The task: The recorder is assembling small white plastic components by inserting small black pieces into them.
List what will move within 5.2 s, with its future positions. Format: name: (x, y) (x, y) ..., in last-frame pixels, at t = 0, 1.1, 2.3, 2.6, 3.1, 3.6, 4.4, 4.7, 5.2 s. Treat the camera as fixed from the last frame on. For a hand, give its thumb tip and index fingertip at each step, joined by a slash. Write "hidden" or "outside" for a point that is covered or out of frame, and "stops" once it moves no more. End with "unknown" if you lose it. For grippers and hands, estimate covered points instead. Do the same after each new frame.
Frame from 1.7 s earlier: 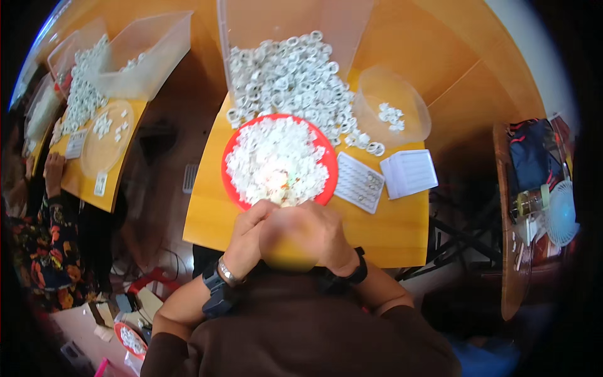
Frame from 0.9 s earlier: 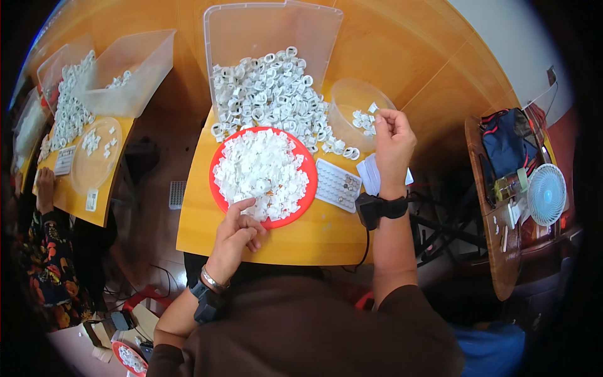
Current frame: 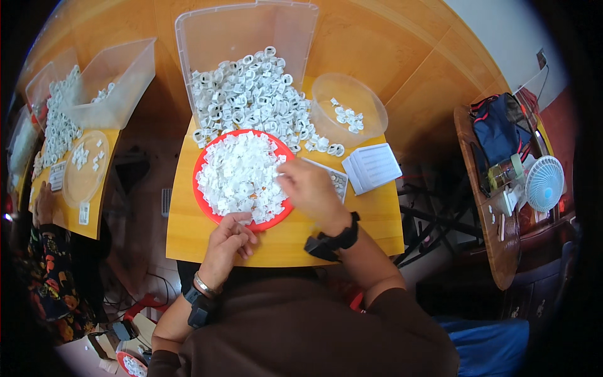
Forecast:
white round plastic housing: hidden (266, 188) (246, 209) (251, 212) (248, 213) (252, 217) (254, 224) (257, 224) (258, 227)
left hand: (242, 238)/(250, 219) (239, 225)/(251, 216) (230, 202)/(245, 202) (236, 206)/(254, 205) (235, 208)/(247, 205) (239, 212)/(251, 211) (245, 219)/(254, 218) stops
right hand: (280, 181)/(282, 173) (262, 176)/(256, 170) (257, 201)/(251, 197) (259, 206)/(255, 203) (334, 199)/(333, 197) (325, 203)/(328, 199) (267, 222)/(266, 222) (269, 229)/(264, 226) (265, 228)/(268, 225)

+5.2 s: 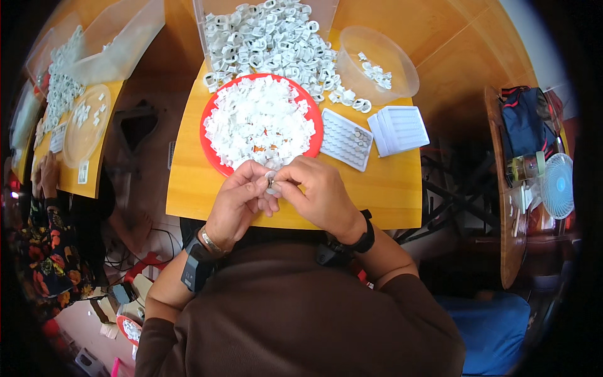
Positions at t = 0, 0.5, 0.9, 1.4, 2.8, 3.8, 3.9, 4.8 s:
left hand: (261, 176)/(271, 176) (262, 177)/(270, 176) (254, 173)/(265, 176) (244, 169)/(262, 172) (252, 173)/(263, 171) stops
right hand: (280, 184)/(283, 181) (280, 179)/(283, 176) (348, 134)/(351, 131) (359, 132)/(361, 132) (278, 176)/(274, 170) (275, 181)/(275, 176) (275, 180)/(276, 176) (270, 182)/(279, 177)

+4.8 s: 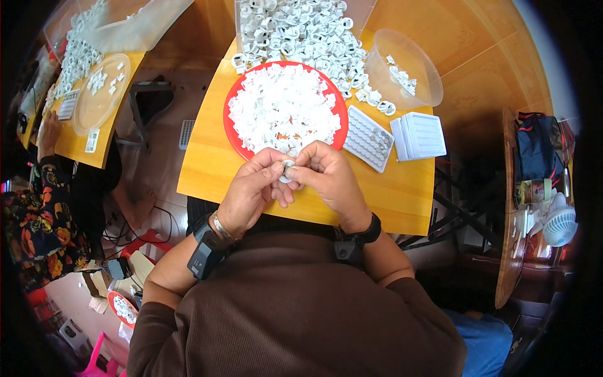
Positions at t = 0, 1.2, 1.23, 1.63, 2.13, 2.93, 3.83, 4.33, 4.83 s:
white round plastic housing: (286, 171) (283, 172) (284, 173) (280, 173) (239, 158) (227, 171) (238, 169) (236, 167) (234, 166)
small button battery: (285, 170) (283, 172) (284, 173) (265, 167) (240, 158) (228, 172) (239, 169) (237, 167) (235, 166)
left hand: (277, 161)/(289, 164) (276, 163)/(288, 166) (275, 163)/(288, 166) (274, 162)/(284, 165) (225, 151)/(241, 151) (214, 165)/(228, 163) (227, 167)/(237, 161) unknown
right hand: (291, 170)/(300, 167) (287, 172)/(294, 164) (287, 171)/(294, 164) (283, 172)/(291, 167) (318, 131)/(318, 130) (299, 139)/(297, 137) (301, 118)/(303, 118) (299, 114)/(298, 114) (300, 113)/(301, 113)

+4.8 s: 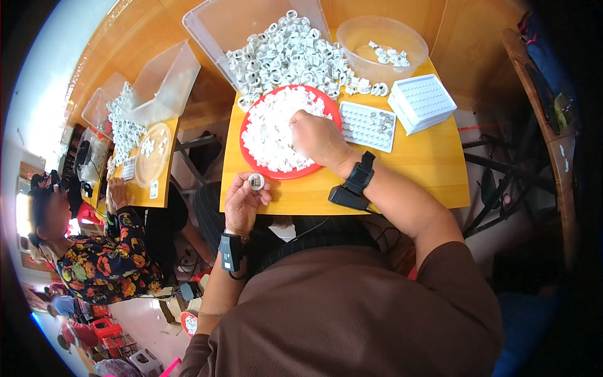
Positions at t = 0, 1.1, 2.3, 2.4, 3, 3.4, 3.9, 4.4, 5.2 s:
white round plastic housing: (256, 182) (260, 183) (286, 140) (288, 140) (296, 137) (297, 138) (300, 136) (301, 141) (302, 142)
small button battery: (257, 182) (260, 183) (282, 137) (284, 137) hidden hidden hidden hidden hidden
small white plastic cover: hidden hidden (305, 120) (304, 121) (294, 129) (292, 130) hidden hidden hidden
left hand: (246, 181)/(255, 176) (248, 182)/(258, 178) (269, 131)/(284, 132) (270, 131)/(286, 132) (280, 127)/(294, 126) (283, 130)/(295, 127) (289, 135)/(302, 126) (294, 146)/(303, 129) (294, 157)/(298, 127)
right hand: (294, 126)/(297, 125) (299, 123)/(301, 123) (308, 122)/(306, 123) (307, 122)/(305, 123) (300, 130)/(299, 129) (299, 132)/(299, 128) (299, 131)/(302, 124) (302, 135)/(304, 129) (300, 137)/(301, 127)

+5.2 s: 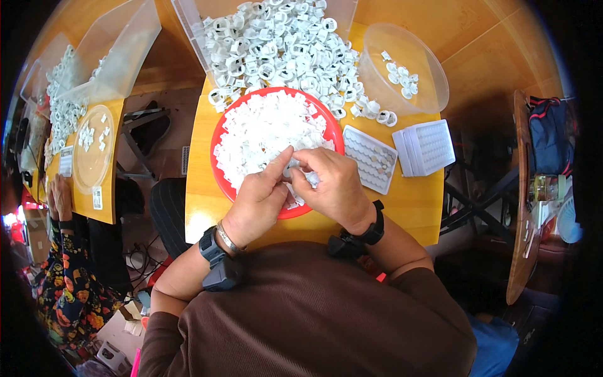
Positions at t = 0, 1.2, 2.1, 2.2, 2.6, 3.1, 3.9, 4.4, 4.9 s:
white round plastic housing: (291, 168) (272, 179) (409, 88) stops
white round plastic housing: hidden (372, 110) (372, 110) (372, 110) hidden hidden (289, 160) (271, 173) (275, 173)
left hand: (281, 188)/(289, 150) (268, 182)/(282, 173) (254, 187)/(264, 167) (254, 188)/(265, 168) (257, 190)/(271, 176) (253, 188)/(266, 178) (270, 164)/(289, 157) (261, 177)/(273, 166) (258, 177)/(273, 167)
right hand: (297, 170)/(300, 160) (285, 185)/(288, 177) (416, 102)/(414, 97) (395, 110)/(395, 106) (368, 119)/(364, 115) (361, 124)/(362, 118) (303, 175)/(305, 164) (280, 191)/(279, 172) (283, 189)/(279, 169)

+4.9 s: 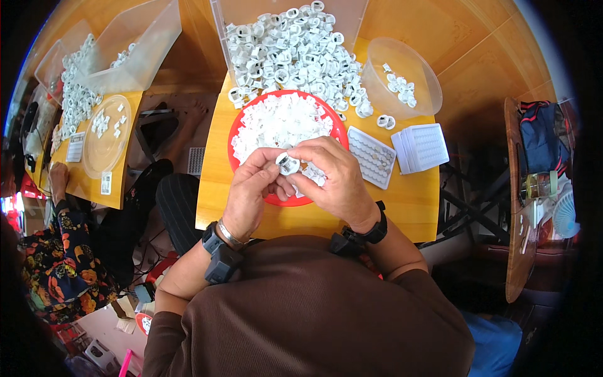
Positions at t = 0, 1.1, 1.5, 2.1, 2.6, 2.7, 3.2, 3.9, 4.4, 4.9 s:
white round plastic housing: (287, 163) (284, 171) (285, 176) (286, 176) (288, 176) (289, 176) (298, 182) (297, 191) (289, 181) (292, 182)
left hand: (273, 164)/(286, 157) (272, 166)/(283, 164) (275, 170)/(284, 170) (273, 170)/(284, 170) (274, 172)/(285, 170) (275, 171)/(286, 169) (286, 176)/(296, 174) (289, 185)/(296, 185) (278, 172)/(287, 175) (278, 172)/(289, 175)
right hand: (296, 175)/(295, 154) (388, 171)/(390, 167) (381, 169)/(384, 168) (375, 164)/(377, 163) (372, 164)/(376, 163) (371, 162)/(375, 161) (313, 182)/(316, 179) (316, 191)/(320, 188) (381, 171)/(380, 169) (374, 170)/(378, 171)

